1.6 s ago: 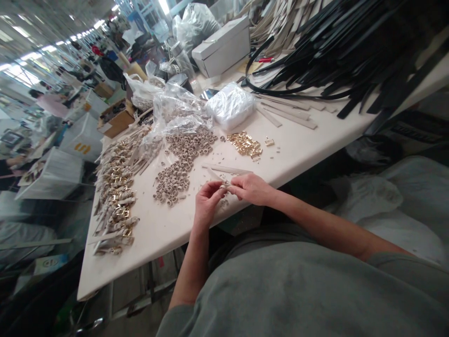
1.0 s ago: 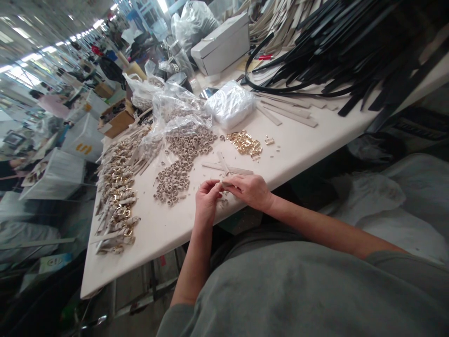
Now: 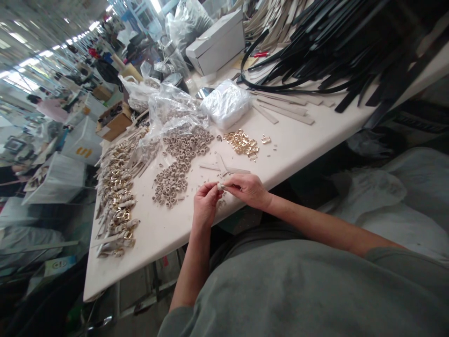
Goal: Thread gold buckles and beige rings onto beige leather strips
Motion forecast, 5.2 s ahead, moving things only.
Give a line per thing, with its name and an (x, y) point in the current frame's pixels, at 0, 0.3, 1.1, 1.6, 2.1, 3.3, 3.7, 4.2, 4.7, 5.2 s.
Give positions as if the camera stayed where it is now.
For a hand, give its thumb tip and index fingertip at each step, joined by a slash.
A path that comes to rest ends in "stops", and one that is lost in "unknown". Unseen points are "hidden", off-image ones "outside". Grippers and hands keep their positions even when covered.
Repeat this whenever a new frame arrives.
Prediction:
beige leather strip with gold buckle: (224, 183) (223, 181) (218, 178) (215, 176) (213, 174) (220, 189) (215, 185) (215, 184) (215, 182) (211, 184)
left hand: (220, 186)/(217, 185) (221, 187)/(218, 184) (217, 179)/(222, 181) (218, 181)/(222, 179) (215, 179)/(220, 176) (216, 181)/(215, 186) (221, 183)/(219, 181) (221, 183)/(220, 180) (217, 183)/(213, 183) (217, 184)/(217, 186)
right hand: (224, 187)/(222, 188) (225, 186)/(221, 186) (228, 186)/(219, 172) (220, 185)/(218, 188) (218, 185)/(214, 184) (224, 191)/(228, 198) (225, 186)/(229, 193) stops

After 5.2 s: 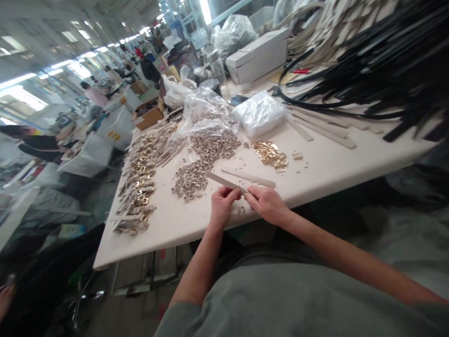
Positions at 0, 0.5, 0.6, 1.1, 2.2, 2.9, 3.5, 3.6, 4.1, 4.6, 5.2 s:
beige leather strip with gold buckle: (234, 187) (239, 190) (235, 189) (151, 165) hidden hidden hidden hidden hidden hidden hidden
beige leather strip: (322, 130) (322, 130) (322, 130) (322, 130) (310, 130) (256, 190) (254, 199) (253, 199) (251, 202) (255, 201) (253, 197)
left hand: (240, 189)/(238, 191) (240, 190)/(240, 191) (232, 188)/(233, 190) (155, 160)/(153, 163) (202, 196)/(200, 193) (244, 191)/(238, 179) (242, 194)/(237, 193) (242, 195)/(237, 194) (250, 203)/(254, 201) (240, 195)/(242, 199) (251, 192)/(252, 200)
right hand: (244, 193)/(252, 203) (243, 194)/(249, 201) (244, 193)/(245, 194) (247, 196)/(245, 195) (338, 135)/(335, 139) (288, 195)/(288, 205) (251, 204)/(251, 199) (250, 203)/(250, 201) (256, 202)/(260, 209) (264, 200)/(267, 205) (260, 197)/(260, 197)

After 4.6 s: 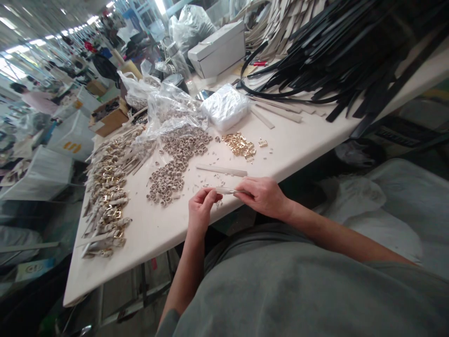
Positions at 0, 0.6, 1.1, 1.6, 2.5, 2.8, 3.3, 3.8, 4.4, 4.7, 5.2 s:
beige leather strip: (234, 192) (235, 186) (271, 168) (272, 166) (232, 178) (232, 179) (229, 185) (231, 193) (229, 195) (233, 187) (259, 171)
beige ring: hidden hidden hidden (216, 138) (218, 180) (221, 179) (224, 185) (225, 193) (225, 194) hidden hidden
left hand: (214, 190)/(217, 193) (224, 185)/(227, 192) (215, 148)/(214, 150) (215, 139)/(218, 138) (219, 179)/(217, 176) (221, 179)/(218, 176) (224, 186)/(222, 182) (224, 194)/(223, 192) (225, 195)/(223, 199) (209, 187)/(210, 189) (236, 195)/(239, 188)
right hand: (236, 190)/(241, 194) (232, 188)/(233, 188) (254, 163)/(253, 166) (253, 164)/(252, 166) (228, 178)/(231, 181) (228, 180)/(229, 183) (232, 186)/(231, 190) (229, 193)/(227, 192) (227, 198)/(230, 199) (234, 189)/(243, 196) (252, 159)/(254, 172)

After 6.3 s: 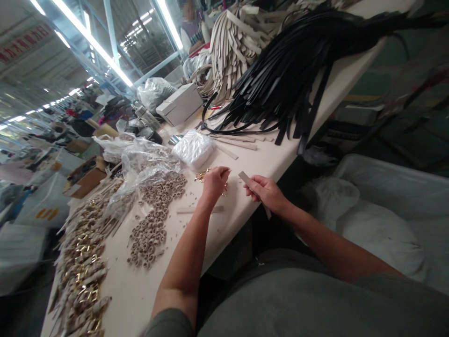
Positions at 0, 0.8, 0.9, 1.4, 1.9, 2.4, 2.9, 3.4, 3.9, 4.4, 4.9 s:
beige leather strip: (256, 191) (221, 219) (221, 220) (212, 226) (210, 225) (212, 222) (211, 225) (208, 225) (209, 224) (214, 243) (214, 231)
gold buckle: (227, 172) (213, 215) (215, 216) (208, 226) (209, 222) (210, 220) (209, 223) (211, 223) (210, 227) (211, 238) (206, 240)
left hand: (229, 172)/(232, 172) (210, 212)/(212, 204) (212, 215)/(211, 207) (203, 224)/(202, 219) (209, 224)/(204, 225) (210, 226)/(208, 224) (206, 226)/(203, 228) (208, 226)/(206, 224) (201, 232)/(203, 228) (211, 244)/(210, 233) (206, 244)/(206, 242)
right hand: (246, 179)/(246, 188) (215, 218)/(220, 227) (214, 219)/(220, 228) (214, 229)/(219, 236) (210, 232)/(215, 237) (213, 226)/(219, 231) (213, 230)/(223, 235) (213, 228)/(217, 234) (212, 224)/(217, 229) (212, 242)/(219, 247) (206, 234)/(216, 233)

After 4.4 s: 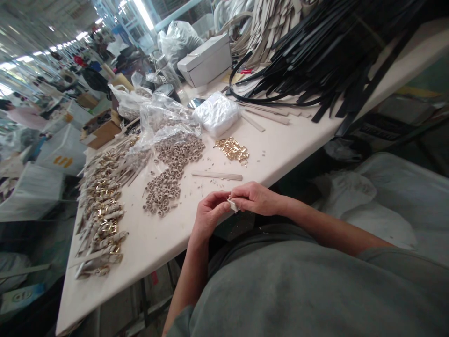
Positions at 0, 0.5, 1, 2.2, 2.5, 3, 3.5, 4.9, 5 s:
beige leather strip: (232, 203) (231, 194) (221, 183) (213, 203) (215, 178) (225, 166) (224, 171) (219, 174) (219, 174)
gold buckle: (229, 198) (223, 201) (220, 188) (224, 204) (226, 182) (231, 171) (228, 175) (221, 177) (222, 177)
beige ring: hidden hidden (220, 181) (220, 204) (221, 181) (227, 168) (226, 172) hidden hidden
beige ring: hidden hidden hidden hidden hidden hidden (180, 172) (218, 178) (218, 179)
left hand: (230, 203)/(228, 195) (223, 203)/(222, 202) (220, 191)/(218, 190) (224, 210)/(226, 199) (201, 187)/(202, 185) (180, 176)/(181, 177) (181, 173)/(182, 173) (215, 176)/(213, 178) (216, 176)/(213, 176)
right hand: (231, 202)/(235, 208) (223, 195)/(233, 196) (219, 193)/(219, 192) (223, 206)/(229, 216) (225, 185)/(231, 193) (229, 171)/(231, 180) (227, 175)/(230, 183) (220, 178)/(229, 189) (222, 179)/(230, 189)

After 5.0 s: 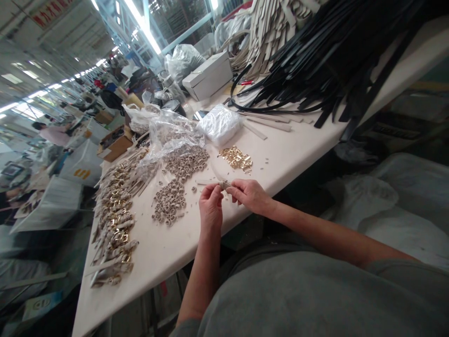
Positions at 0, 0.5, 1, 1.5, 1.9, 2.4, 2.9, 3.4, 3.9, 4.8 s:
beige leather strip: (222, 183) (221, 186) (222, 187) (218, 194) (222, 197) (216, 196) (218, 194) (219, 197) (218, 195) (135, 185)
gold buckle: (225, 186) (227, 190) (230, 194) (227, 194) (227, 198) (227, 192) (224, 196) (227, 194) (226, 194) hidden
left hand: (220, 186)/(217, 185) (227, 194)/(222, 189) (230, 196)/(227, 194) (223, 195)/(223, 190) (223, 194)/(224, 196) (225, 193)/(226, 189) (219, 192)/(225, 194) (222, 196)/(226, 194) (221, 194)/(226, 191) (130, 182)/(126, 182)
right hand: (225, 189)/(234, 198) (224, 193)/(234, 200) (232, 201)/(228, 201) (227, 198)/(231, 205) (230, 201)/(235, 206) (230, 195)/(231, 201) (225, 197)/(231, 205) (227, 199)/(235, 207) (227, 199)/(233, 203) (240, 181)/(239, 182)

